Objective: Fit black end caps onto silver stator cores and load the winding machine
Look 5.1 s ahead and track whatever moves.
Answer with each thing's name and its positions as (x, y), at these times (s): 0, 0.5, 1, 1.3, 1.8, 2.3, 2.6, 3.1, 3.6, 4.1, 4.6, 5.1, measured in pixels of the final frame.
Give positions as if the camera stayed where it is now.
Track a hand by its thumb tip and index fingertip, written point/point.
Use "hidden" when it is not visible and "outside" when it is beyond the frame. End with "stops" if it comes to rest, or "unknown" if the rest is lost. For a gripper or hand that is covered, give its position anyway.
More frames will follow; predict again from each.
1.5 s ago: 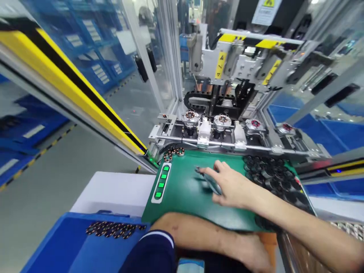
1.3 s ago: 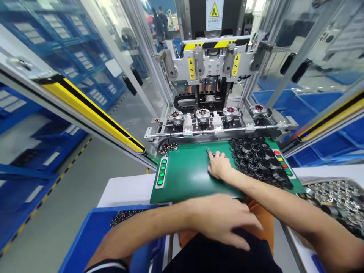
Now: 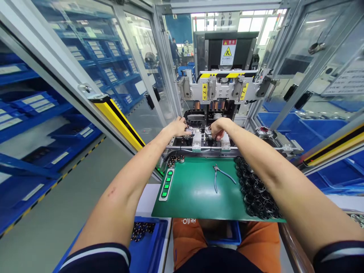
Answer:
copper-wound stator: (188, 130) (186, 171) (187, 174) (187, 174) (187, 174) (187, 174) (187, 174) (182, 173) stops
copper-wound stator: (203, 149) (195, 174) (195, 176) (195, 176) (195, 176) (195, 176) (195, 176) (189, 174) stops
red-wound stator: (238, 130) (238, 130) (238, 130) (238, 129) (238, 127) (193, 179) (186, 184) (180, 179) stops
red-wound stator: (264, 130) (264, 130) (264, 130) (262, 130) (264, 127) (233, 199) (202, 186) (189, 180) stops
black-capped silver stator core: hidden hidden hidden hidden hidden hidden hidden hidden hidden (258, 186) (201, 202) (196, 207)
black-capped silver stator core: hidden hidden hidden hidden hidden hidden hidden hidden hidden (274, 184) (226, 208) (219, 208)
left hand: (190, 132)/(187, 127) (188, 178)/(186, 174) (219, 139)/(218, 135) (239, 133)/(236, 129) (240, 132)/(237, 126) (195, 184)/(194, 185) (190, 188)/(187, 182) (181, 183)/(179, 174) (242, 193)/(244, 187) (258, 190)/(256, 189) (205, 205)/(202, 195) (199, 210)/(196, 202)

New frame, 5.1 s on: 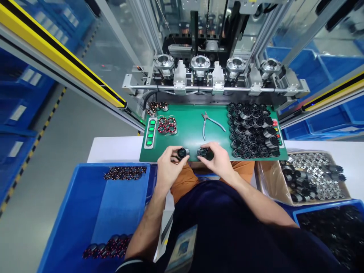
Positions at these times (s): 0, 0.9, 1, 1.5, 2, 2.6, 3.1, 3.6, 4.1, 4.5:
black-capped silver stator core: (182, 153) (183, 149) (175, 130) (161, 49) (160, 51) (163, 54) (163, 55) (165, 60) stops
black-capped silver stator core: (205, 153) (203, 149) (205, 128) (204, 52) (202, 55) (198, 61) (198, 62) (198, 62) (200, 60) (200, 60)
left hand: (186, 155)/(182, 149) (183, 149)/(183, 142) (177, 133)/(176, 124) (171, 59)/(161, 45) (170, 62)/(163, 51) (166, 63)/(164, 55) (163, 62)/(167, 53) (171, 70)/(168, 58) (210, 98)/(207, 83) (245, 129)/(247, 126)
right hand: (199, 156)/(201, 149) (199, 151)/(200, 144) (203, 132)/(200, 124) (195, 58)/(200, 47) (202, 66)/(197, 54) (199, 79)/(195, 56) (198, 77)/(195, 58) (197, 75)/(194, 60) (261, 82)/(255, 80) (252, 127)/(254, 126)

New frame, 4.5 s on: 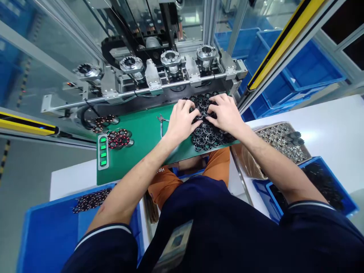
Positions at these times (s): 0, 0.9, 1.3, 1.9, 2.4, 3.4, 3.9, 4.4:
black-capped silver stator core: (197, 116) (133, 158) (143, 162) (137, 162) (133, 150) (168, 51) (165, 47) (173, 61)
black-capped silver stator core: (210, 114) (158, 155) (164, 156) (160, 156) (162, 145) (207, 47) stops
left hand: (200, 122)/(200, 119) (140, 161)/(133, 153) (148, 164)/(142, 157) (141, 163)/(136, 155) (137, 152)/(136, 145) (170, 62)/(167, 49) (169, 61)/(170, 52) (179, 76)/(174, 55)
right hand: (206, 118)/(208, 117) (155, 161)/(152, 153) (161, 160)/(159, 154) (157, 161)/(153, 153) (161, 150)/(157, 142) (197, 53)/(203, 47) (201, 58)/(202, 47) (195, 48)/(202, 46)

